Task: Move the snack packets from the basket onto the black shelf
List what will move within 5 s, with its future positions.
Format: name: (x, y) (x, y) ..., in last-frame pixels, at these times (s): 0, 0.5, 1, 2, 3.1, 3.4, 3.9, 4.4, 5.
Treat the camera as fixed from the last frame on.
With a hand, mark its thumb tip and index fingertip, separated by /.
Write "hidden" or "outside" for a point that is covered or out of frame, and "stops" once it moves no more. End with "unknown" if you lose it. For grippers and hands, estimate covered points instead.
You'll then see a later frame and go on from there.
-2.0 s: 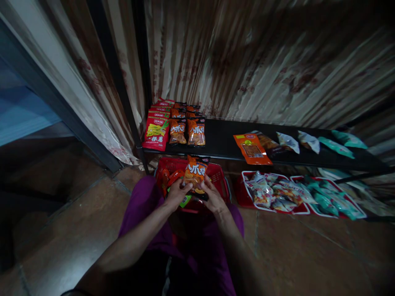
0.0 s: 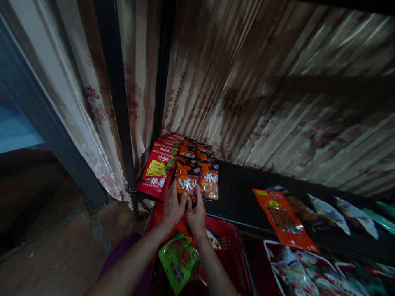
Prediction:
left hand: (184, 193)/(178, 179) (183, 191)/(178, 176) (183, 191)/(179, 176) (181, 192)/(178, 177) (183, 189)/(178, 175) (187, 190)/(183, 178) (189, 189)/(186, 182) (189, 190)/(185, 183) (184, 189)/(181, 175)
right hand: (190, 197)/(197, 185) (189, 195)/(196, 185) (188, 193)/(196, 184) (191, 145)/(187, 143) (191, 140)/(190, 142) (189, 137)/(188, 141) (189, 136)/(189, 141) (189, 137)/(188, 140) (189, 141)/(188, 143)

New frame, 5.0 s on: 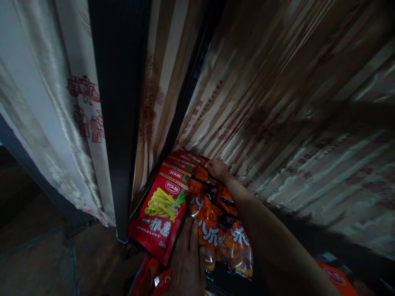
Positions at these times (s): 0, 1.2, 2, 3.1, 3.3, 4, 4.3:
left hand: (198, 249)/(195, 223) (188, 249)/(200, 226) (193, 248)/(195, 229) (197, 254)/(198, 230) (197, 255)/(198, 232) (196, 257)/(204, 236) (194, 257)/(208, 237)
right hand: (207, 166)/(204, 168) (202, 177)/(199, 177) (210, 246)/(213, 225) (206, 250)/(215, 228) (208, 253)/(216, 232) (220, 244)/(230, 220) (219, 192)/(217, 180)

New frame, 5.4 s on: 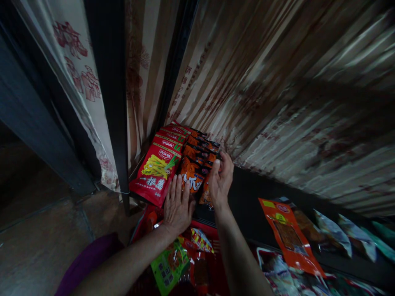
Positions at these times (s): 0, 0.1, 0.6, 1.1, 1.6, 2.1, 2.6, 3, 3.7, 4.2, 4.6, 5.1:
orange and black snack packet: (208, 188) (210, 185) (217, 188) (217, 188) (217, 188) (217, 188) (217, 187) (217, 187) (218, 189) stops
left hand: (191, 201)/(188, 181) (191, 201)/(188, 181) (187, 205)/(186, 187) (186, 203)/(191, 188) (194, 212)/(198, 196) (199, 208)/(200, 192) (201, 210)/(205, 196) (203, 207)/(208, 197) (212, 214)/(216, 203) stops
right hand: (216, 163)/(218, 154) (216, 183)/(221, 171) (191, 203)/(196, 191) (197, 205)/(201, 190) (230, 213)/(235, 201) (228, 212)/(231, 200) (224, 192)/(227, 185) (221, 196)/(225, 188) (222, 199)/(224, 192) (230, 180)/(227, 177) (220, 174)/(220, 169) (221, 177)/(221, 170)

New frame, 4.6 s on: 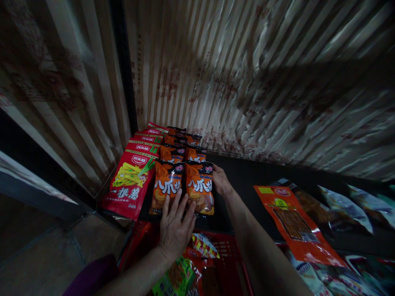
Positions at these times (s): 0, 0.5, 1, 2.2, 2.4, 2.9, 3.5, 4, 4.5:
right hand: (201, 168)/(203, 163) (202, 171)/(203, 164) (207, 161)/(207, 158) (199, 160)/(200, 156) (199, 161)/(201, 156) (201, 162)/(201, 156) (212, 142)/(210, 140) (187, 153)/(188, 145) (190, 152)/(192, 146)

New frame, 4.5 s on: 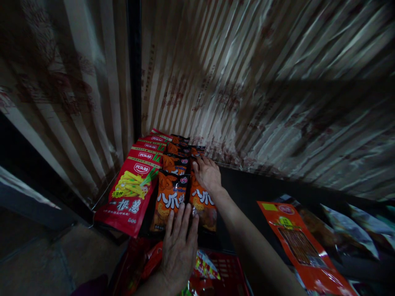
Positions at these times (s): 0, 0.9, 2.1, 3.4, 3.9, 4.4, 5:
left hand: (195, 231)/(197, 215) (186, 236)/(190, 216) (172, 226)/(167, 203) (169, 222)/(165, 199) (170, 219)/(166, 196) stops
right hand: (194, 163)/(196, 157) (226, 186)/(217, 180) unknown

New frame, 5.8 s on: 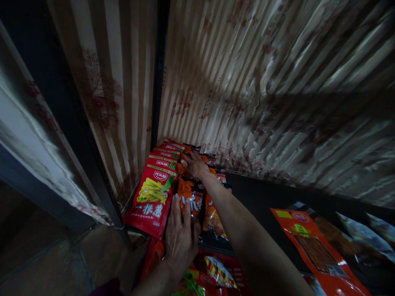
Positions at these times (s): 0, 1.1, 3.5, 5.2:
right hand: (182, 161)/(184, 155) (189, 155)/(187, 156) (228, 161)/(218, 165) unknown

